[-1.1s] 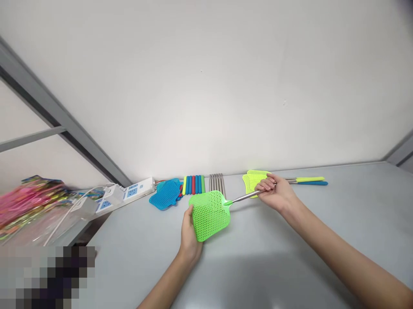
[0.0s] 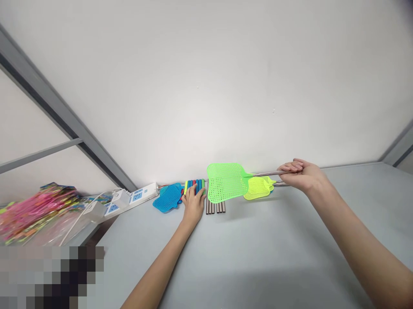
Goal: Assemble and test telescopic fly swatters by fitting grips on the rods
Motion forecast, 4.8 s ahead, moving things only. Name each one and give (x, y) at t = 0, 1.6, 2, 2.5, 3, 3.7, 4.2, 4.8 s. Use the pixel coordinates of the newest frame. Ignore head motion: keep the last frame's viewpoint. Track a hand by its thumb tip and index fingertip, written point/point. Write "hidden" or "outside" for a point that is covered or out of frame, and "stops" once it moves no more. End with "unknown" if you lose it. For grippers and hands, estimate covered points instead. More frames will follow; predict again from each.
green fly swatter with metal rod: (230, 181) (201, 207) (215, 184) (195, 235) (192, 251) (186, 247) stops
green handle grip: (203, 185) hidden (249, 213) (259, 224) (247, 212) (238, 203) (243, 207) (258, 198)
right hand: (290, 164)/(304, 168) (259, 180)/(272, 183) (273, 172)/(285, 175) (247, 202)/(254, 202) (244, 208)/(240, 210) (249, 206)/(243, 209) (251, 202)/(243, 205) (261, 195)/(257, 195)

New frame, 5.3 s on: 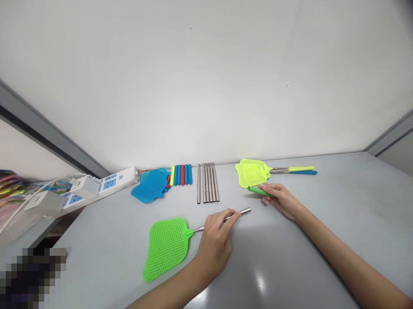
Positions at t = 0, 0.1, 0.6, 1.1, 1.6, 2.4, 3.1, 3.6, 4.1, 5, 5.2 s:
green fly swatter with metal rod: (172, 243) (171, 240) (170, 239) (169, 240) (170, 241) (172, 239) (177, 245) (178, 246) (179, 247) (180, 248) (181, 242)
green handle grip: (261, 191) (261, 192) (258, 202) (259, 204) (262, 205) (254, 214) (258, 220) (256, 222) (257, 225) (253, 227) (253, 226)
left hand: (223, 228)/(241, 213) (222, 228)/(240, 213) (219, 227)/(237, 213) (220, 226)/(237, 212) (224, 228)/(241, 215) (229, 226)/(240, 214) (236, 229)/(238, 230) (238, 231)/(240, 231) (239, 236)/(246, 217) (229, 242)/(248, 226) (235, 234)/(251, 221)
right hand: (262, 186)/(261, 192) (261, 186)/(260, 194) (257, 191)/(263, 204) (258, 191)/(262, 204) (266, 185)/(258, 194) (259, 191)/(249, 197) (260, 190)/(250, 196) (255, 195)/(245, 202) (251, 198)/(242, 206) (245, 200)/(238, 207) (246, 199)/(238, 206)

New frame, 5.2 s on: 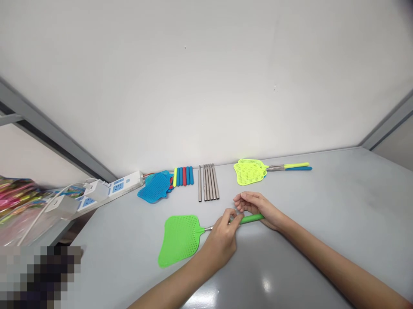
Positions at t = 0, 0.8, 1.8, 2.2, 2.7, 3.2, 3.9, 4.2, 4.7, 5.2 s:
green fly swatter with metal rod: (185, 236) (179, 237) (182, 232) (180, 237) (181, 240) (177, 240) (178, 225) stops
green handle grip: (249, 219) (242, 213) (239, 219) (240, 224) (239, 227) (235, 233) (231, 226) stops
left hand: (234, 228)/(248, 216) (234, 220)/(236, 217) (236, 220)/(224, 229) (237, 222)/(225, 236) (234, 223)/(227, 239) (230, 219)/(227, 230) (228, 214)/(227, 219) (227, 214)/(228, 218) (227, 215)/(227, 224) (228, 216)/(225, 229)
right hand: (242, 195)/(236, 201) (240, 198)/(234, 205) (240, 217)/(242, 227) (237, 219)/(246, 232) (234, 221)/(248, 235) (229, 225)/(245, 239) (231, 221)/(238, 235) (231, 225)/(233, 235) (231, 224)/(236, 235) (232, 221)/(241, 235)

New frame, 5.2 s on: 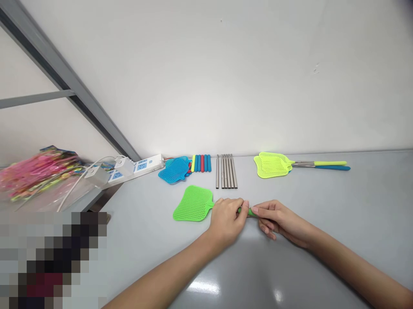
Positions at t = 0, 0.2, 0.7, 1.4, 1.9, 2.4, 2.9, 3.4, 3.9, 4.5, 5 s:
green fly swatter with metal rod: (196, 203) (196, 204) (196, 204) (197, 203) (211, 225) (212, 218) (211, 222) (217, 225) (222, 229) stops
green handle grip: (250, 213) (250, 212) (252, 213) (258, 212) (273, 212) (274, 219) (278, 223) hidden hidden hidden hidden
left hand: (247, 203)/(242, 217) (247, 204)/(241, 217) (247, 203)/(243, 217) (248, 205)/(241, 218) (244, 217)/(235, 224) (251, 223)/(244, 229) (247, 231)/(247, 234) (254, 236)/(254, 240) (256, 236)/(253, 236) (255, 237)/(252, 242) (254, 239)/(254, 240)
right hand: (252, 208)/(261, 223) (252, 208)/(262, 224) (252, 206)/(262, 223) (256, 204)/(272, 222) (272, 206)/(287, 219) (272, 218)/(278, 231) (271, 221)/(277, 237) (265, 232)/(273, 246) (262, 230)/(273, 242) (262, 234)/(267, 247) (262, 234)/(265, 247)

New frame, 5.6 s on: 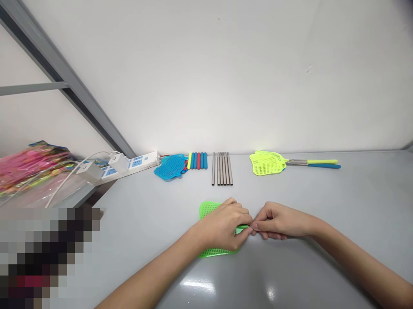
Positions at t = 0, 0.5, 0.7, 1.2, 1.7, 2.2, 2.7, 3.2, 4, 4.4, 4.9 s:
green fly swatter with metal rod: (217, 227) (217, 225) (217, 226) (217, 226) (217, 226) (217, 228) (218, 230) (217, 231) (212, 217) (214, 217) (206, 214)
left hand: (249, 231)/(246, 236) (247, 230)/(247, 236) (246, 230)/(245, 236) (247, 229)/(244, 235) (247, 228)/(245, 234) (247, 231)/(246, 235) (248, 230)/(245, 236) (249, 230)/(245, 236) (239, 218)/(232, 222) (243, 216)/(236, 225) (245, 221)/(246, 227)
right hand: (254, 228)/(259, 241) (253, 227)/(261, 241) (254, 227)/(263, 241) (255, 227)/(268, 241) (254, 225)/(271, 239) (255, 227)/(274, 239) (255, 228)/(275, 239) (256, 228)/(276, 237) (261, 218)/(271, 229) (260, 218)/(280, 225) (253, 221)/(265, 232)

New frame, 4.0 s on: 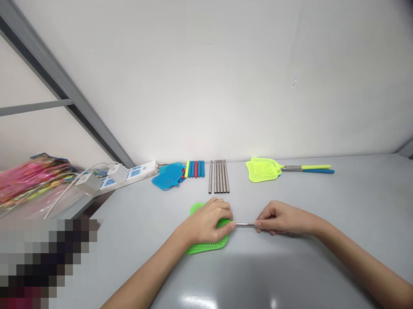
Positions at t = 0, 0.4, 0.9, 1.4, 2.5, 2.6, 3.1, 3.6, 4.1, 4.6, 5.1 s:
green fly swatter with metal rod: (208, 226) (211, 225) (203, 223) (204, 217) (200, 213) (201, 212) (200, 210) (199, 209) (199, 211) (200, 208) (194, 202)
left hand: (236, 226)/(229, 230) (239, 224)/(233, 234) (241, 229)/(243, 236) (235, 226)/(240, 235) (233, 221)/(234, 232) (233, 221)/(234, 232) (231, 219)/(233, 230) (230, 216)/(229, 226) (238, 216)/(241, 224) (261, 243)/(278, 233) (253, 217)/(259, 230)
right hand: (257, 226)/(268, 237) (256, 226)/(276, 232) (249, 229)/(262, 241) (248, 228)/(262, 238) (251, 226)/(266, 237) (252, 224)/(267, 236) (254, 222)/(268, 235) (255, 221)/(270, 234) (255, 220)/(264, 235) (256, 220)/(272, 234) (256, 217)/(266, 231)

